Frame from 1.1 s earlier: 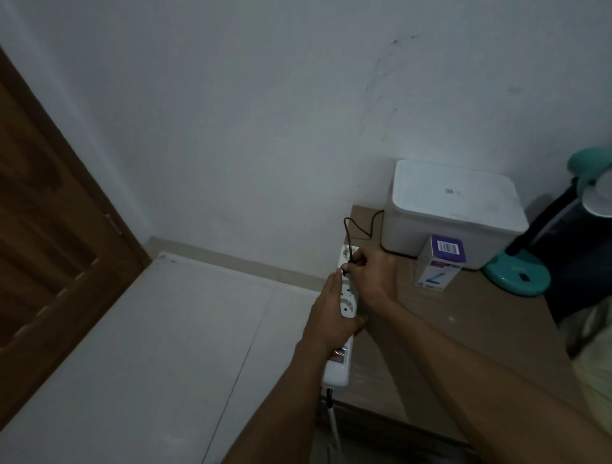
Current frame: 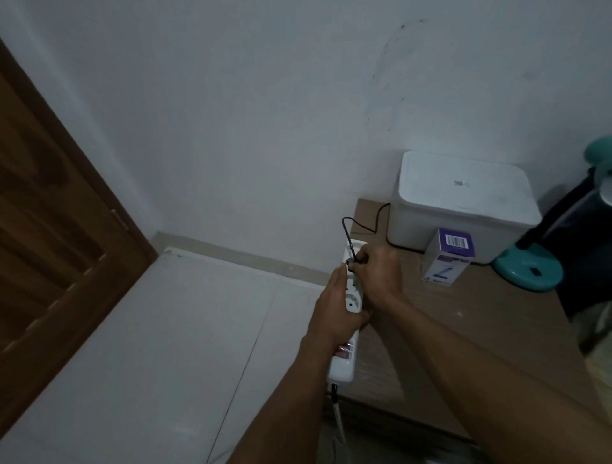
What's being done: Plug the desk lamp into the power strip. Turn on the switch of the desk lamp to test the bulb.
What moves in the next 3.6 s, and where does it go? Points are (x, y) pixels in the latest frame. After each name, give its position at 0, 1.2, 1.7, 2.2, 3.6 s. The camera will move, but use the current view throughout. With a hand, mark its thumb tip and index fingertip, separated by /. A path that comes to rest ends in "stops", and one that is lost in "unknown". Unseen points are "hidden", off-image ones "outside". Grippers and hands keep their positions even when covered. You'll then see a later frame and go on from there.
left hand: (376, 311)/(349, 266) (545, 298)/(520, 271) (529, 287)/(515, 264) (523, 285)/(514, 264) (533, 292)/(512, 265)
right hand: (354, 266)/(354, 267) (563, 307)/(571, 293) (541, 289)/(541, 271) (540, 290)/(535, 276) (535, 293)/(542, 269)

